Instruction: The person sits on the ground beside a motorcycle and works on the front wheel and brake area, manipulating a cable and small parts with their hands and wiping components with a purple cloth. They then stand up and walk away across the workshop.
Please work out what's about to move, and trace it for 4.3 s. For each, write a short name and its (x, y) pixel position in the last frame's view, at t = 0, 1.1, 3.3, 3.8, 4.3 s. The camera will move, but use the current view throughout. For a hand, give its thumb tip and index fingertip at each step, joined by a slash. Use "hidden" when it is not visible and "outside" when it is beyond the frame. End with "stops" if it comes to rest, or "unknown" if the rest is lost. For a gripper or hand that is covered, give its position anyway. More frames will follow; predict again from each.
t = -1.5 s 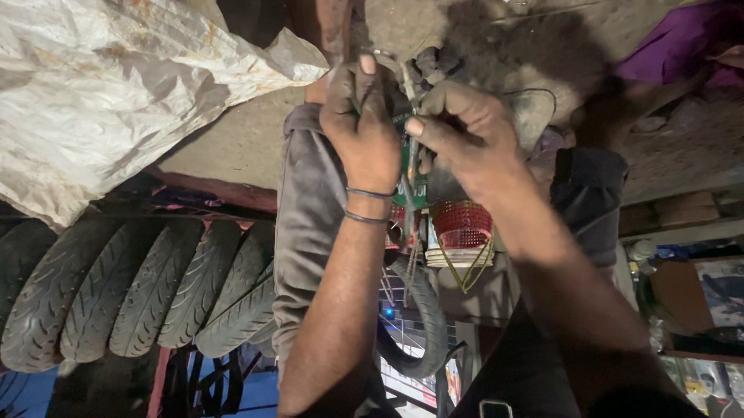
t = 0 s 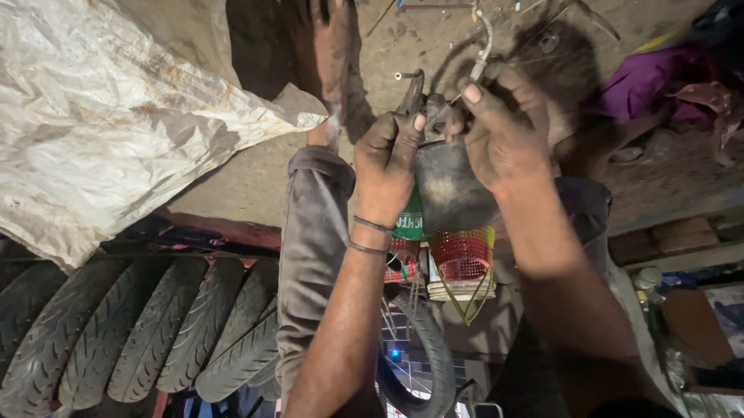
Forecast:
looped dark cable with metal end: (448, 93) (440, 109) (383, 93) stops
large white woven sack: (122, 122) (122, 122) (122, 122) (62, 125) (49, 137)
left hand: (419, 121)/(408, 145) (420, 122)/(397, 142) (332, 106)/(294, 83) (276, 91)/(167, 79) (226, 95)/(124, 104)
right hand: (468, 96)/(471, 84) (471, 93)/(484, 72) outside outside outside

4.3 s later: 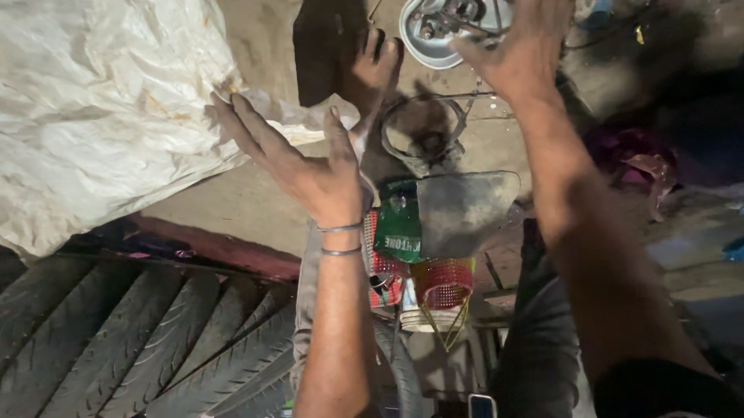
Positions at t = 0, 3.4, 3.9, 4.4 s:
large white woven sack: (134, 116) (135, 92) (133, 80) (136, 94)
left hand: (327, 107)/(236, 99) (306, 116)/(251, 96) (304, 114)/(251, 92) (304, 116)/(256, 96)

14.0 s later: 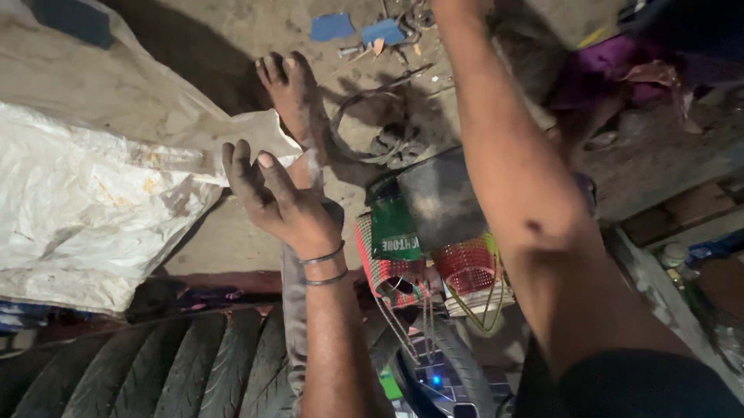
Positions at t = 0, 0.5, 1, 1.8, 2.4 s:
large white woven sack: (110, 174) (133, 168) (141, 170) (134, 179) (108, 177)
coil of black cable: hidden (493, 33) (468, 47) (424, 40) (412, 35)
left hand: (263, 160)/(239, 144) (285, 158)/(260, 142) (292, 151)/(269, 133) (289, 151)/(280, 133) (292, 151)/(292, 137)

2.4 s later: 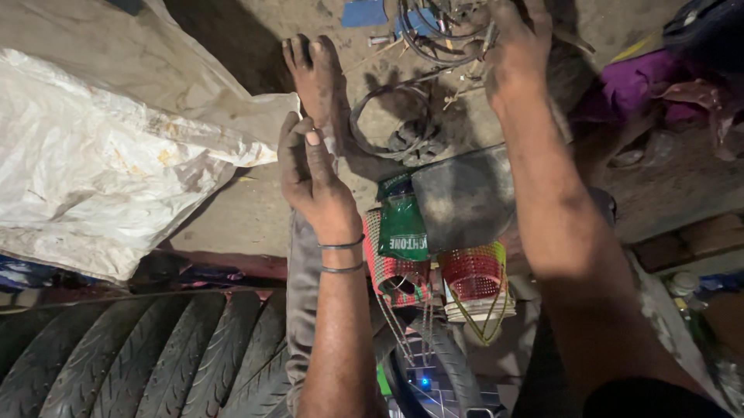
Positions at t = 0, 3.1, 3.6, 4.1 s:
large white woven sack: (122, 145) (140, 124) (87, 132) (40, 159)
bunch of tools with blue cap: hidden hidden outside (247, 81)
left hand: (311, 137)/(311, 123) (344, 139)/(336, 126) (281, 141)/(216, 146) (260, 149)/(212, 158)

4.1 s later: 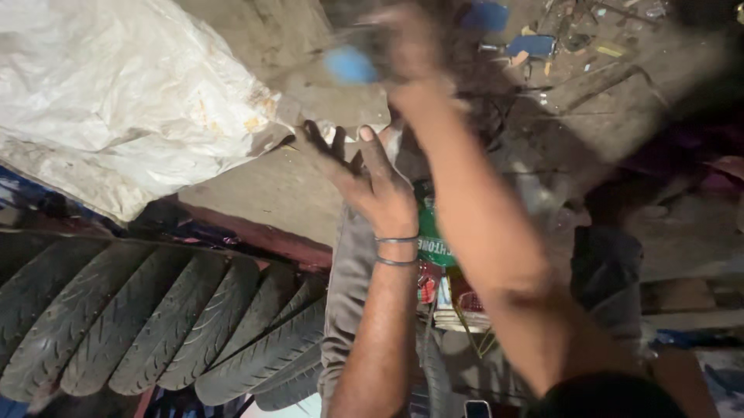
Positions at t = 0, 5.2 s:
large white woven sack: (151, 93) (257, 118)
left hand: (367, 134)/(304, 129) (497, 172)/(492, 149)
right hand: (344, 20)/outside (559, 96)/(561, 86)

